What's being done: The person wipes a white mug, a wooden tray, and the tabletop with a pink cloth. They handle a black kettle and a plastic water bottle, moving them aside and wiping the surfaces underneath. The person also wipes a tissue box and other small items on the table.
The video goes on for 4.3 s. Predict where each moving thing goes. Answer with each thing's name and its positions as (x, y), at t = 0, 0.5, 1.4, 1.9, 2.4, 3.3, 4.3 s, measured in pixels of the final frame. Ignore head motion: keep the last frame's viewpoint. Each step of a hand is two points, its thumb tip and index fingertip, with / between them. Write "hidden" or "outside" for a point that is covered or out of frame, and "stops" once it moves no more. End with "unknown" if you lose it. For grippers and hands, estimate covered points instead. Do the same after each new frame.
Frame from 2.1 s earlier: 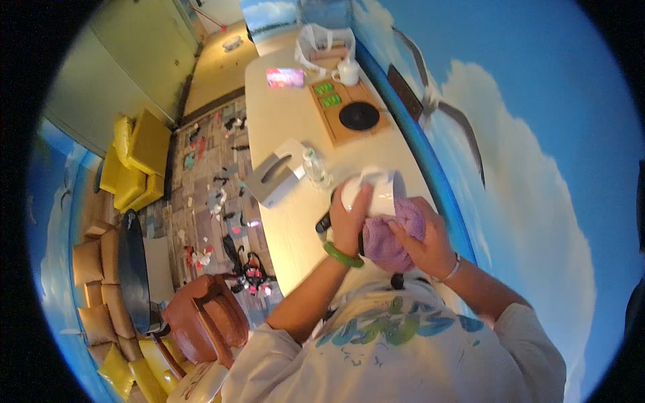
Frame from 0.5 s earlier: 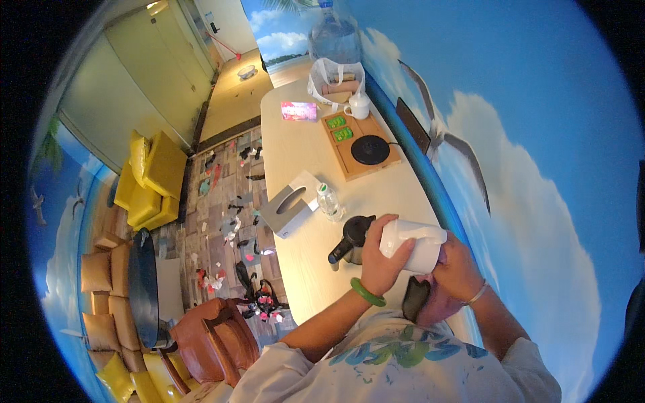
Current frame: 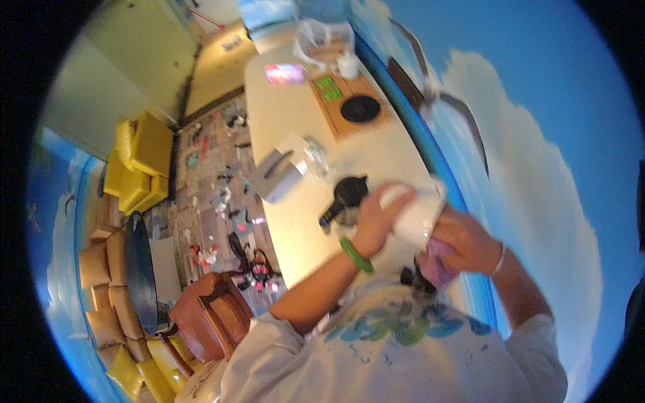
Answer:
white ceramic mug: (414, 213) (393, 192) (399, 179) (403, 217) (407, 235) (390, 183) (419, 219)
pink cloth with dark backing: (433, 265) (433, 240) (424, 213) (431, 249) (439, 232) (422, 210) (443, 240)
left hand: (410, 194)/(407, 188) (386, 183)/(378, 167) (402, 179)/(381, 162) (400, 188)/(430, 199) (402, 197)/(427, 196) (399, 206)/(408, 204) (410, 199)/(417, 177)
right hand: (434, 248)/(419, 231) (445, 207)/(441, 188) (413, 229)/(416, 205) (436, 233)/(428, 210) (449, 204)/(448, 182) (426, 185)/(424, 164) (455, 188)/(438, 179)

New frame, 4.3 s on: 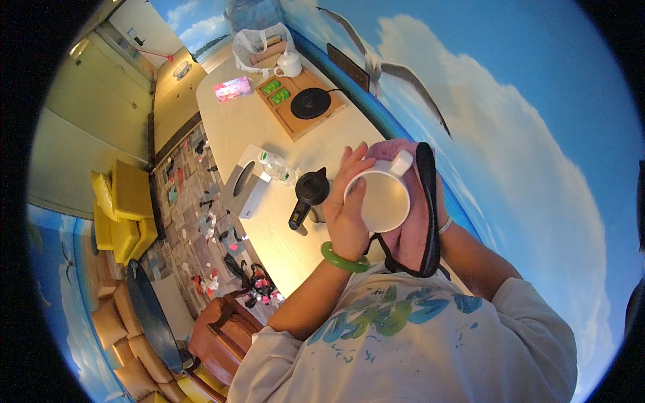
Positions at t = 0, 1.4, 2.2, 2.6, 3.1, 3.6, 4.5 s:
white ceramic mug: (379, 197) (350, 180) (369, 165) (338, 164) (364, 167) (412, 168) (356, 168)
pink cloth with dark backing: (411, 214) (380, 206) (395, 192) (376, 177) (392, 195) (424, 211) (401, 191)
left hand: (362, 180)/(366, 155) (306, 170)/(335, 151) (340, 150)/(373, 144) (335, 157)/(363, 146) (344, 179)/(351, 163) (406, 185)/(387, 153) (366, 179)/(360, 176)
right hand: (410, 157)/(391, 152) (362, 215)/(380, 163) (392, 173)/(387, 149) (368, 203)/(358, 166) (375, 182)/(386, 124) (413, 207)/(423, 147) (388, 212)/(389, 187)

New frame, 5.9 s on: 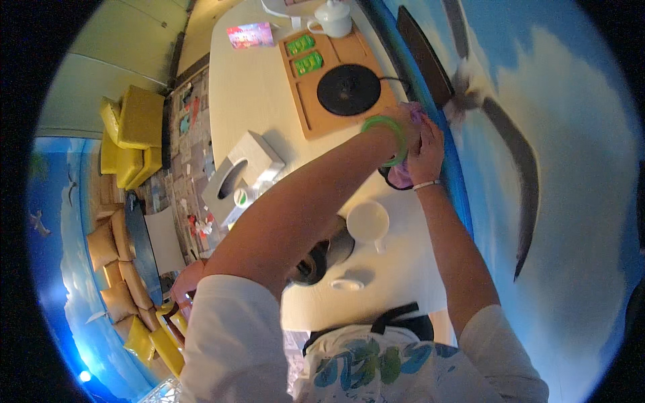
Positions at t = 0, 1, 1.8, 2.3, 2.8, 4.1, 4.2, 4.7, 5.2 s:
pink cloth with dark backing: (403, 156) (367, 91) (399, 155) (399, 113) (399, 65) (440, 52) (465, 73) (348, 292) (361, 342)
white ceramic mug lid: (334, 11) (334, 11) (334, 11) (334, 11) (378, 45) (393, 24) (406, 37) (345, 183) (277, 347)
left hand: (408, 130)/(404, 125) (360, 109)/(337, 81) (382, 171)/(365, 125) (369, 84)/(345, 62) (370, 45)/(361, 42) (394, 15)/outside (416, 10)/outside (327, 214)/(382, 208) (304, 327)/(362, 267)
right hand: (409, 128)/(411, 117) (349, 74)/(350, 61) (392, 143)/(400, 125) (396, 88)/(402, 79) (397, 56)/(414, 43) (421, 34)/(441, 20) (443, 56)/(463, 37) (334, 329)/(351, 273) (356, 357)/(364, 320)

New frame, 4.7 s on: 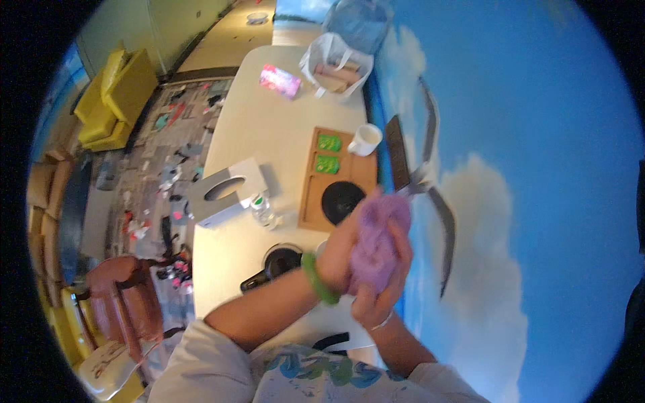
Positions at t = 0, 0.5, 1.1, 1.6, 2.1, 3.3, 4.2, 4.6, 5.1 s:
pink cloth with dark backing: (379, 242) (366, 294) (420, 333) (435, 353) (402, 365) (354, 375) (367, 361) (380, 355) (388, 355)
white ceramic mug lid: (386, 188) (308, 296) outside outside outside outside (328, 359) (318, 400) outside
left hand: (370, 207)/(393, 211) (344, 268)/(374, 243) (412, 347)/(407, 284) (437, 392)/(446, 337) (395, 401)/(404, 354) (353, 362)/(347, 327) (366, 343)/(351, 313) (328, 321)/(371, 316) (325, 306)/(365, 313)
right hand: (363, 270)/(381, 233) (363, 305)/(369, 278) (419, 336)/(435, 297) (445, 347)/(446, 312) (405, 357)/(411, 326) (348, 359)/(358, 346) (370, 359)/(394, 335) (381, 344)/(398, 331) (402, 361)/(414, 339)

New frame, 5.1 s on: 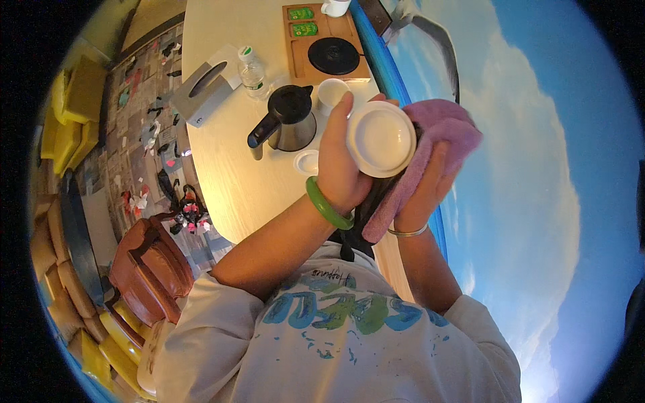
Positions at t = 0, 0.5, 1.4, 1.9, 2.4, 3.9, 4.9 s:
pink cloth with dark backing: (428, 151) (390, 142) (378, 131) (374, 76) (342, 21) (418, 91) (497, 156)
white ceramic mug lid: (381, 139) (375, 152) (359, 138) (332, 153) hidden hidden hidden
white ceramic mug: (337, 6) (337, 6) (337, 6) (337, 6) (334, 3) (382, 73) (457, 118)
left hand: (341, 95)/(387, 95) (394, 145)/(383, 134) (371, 144)/(359, 122) (346, 171)/(345, 144) (349, 176)/(348, 150) (380, 107)/(388, 129) (432, 66)/(437, 82)
right hand: (447, 146)/(447, 130) (389, 129)/(397, 121) (382, 106)/(389, 110) (378, 56)/(385, 61) (326, 10)/(331, 2) (423, 62)/(439, 40) (490, 160)/(500, 126)

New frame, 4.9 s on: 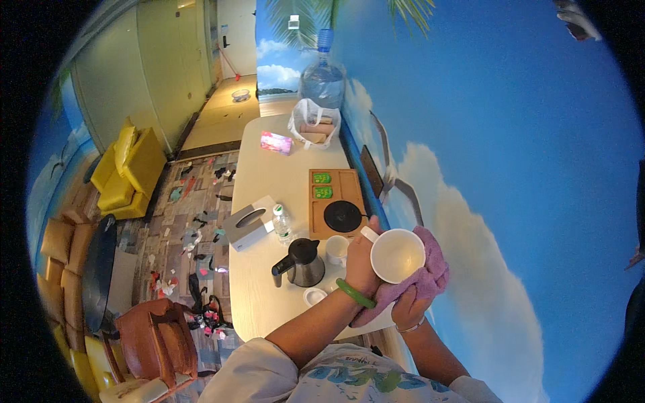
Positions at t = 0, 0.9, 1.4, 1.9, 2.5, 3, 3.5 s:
pink cloth with dark backing: (418, 274) (428, 276) (411, 300) (415, 306) (409, 338) (398, 313) (385, 330)
white ceramic mug: (396, 256) (389, 268) (409, 279) (396, 287) (430, 298) (392, 303) (388, 302)
left hand: (379, 224)/(387, 234) (390, 248)/(401, 241) (418, 256)/(414, 259) (412, 263)/(403, 265) (436, 285)/(433, 284) (394, 292)/(397, 286) (393, 291)/(392, 286)
right hand: (410, 278)/(420, 254) (427, 266)/(440, 250) (418, 278)/(425, 270) (406, 295)/(414, 289) (393, 318)/(386, 304) (396, 301)/(406, 289) (362, 313)/(367, 296)

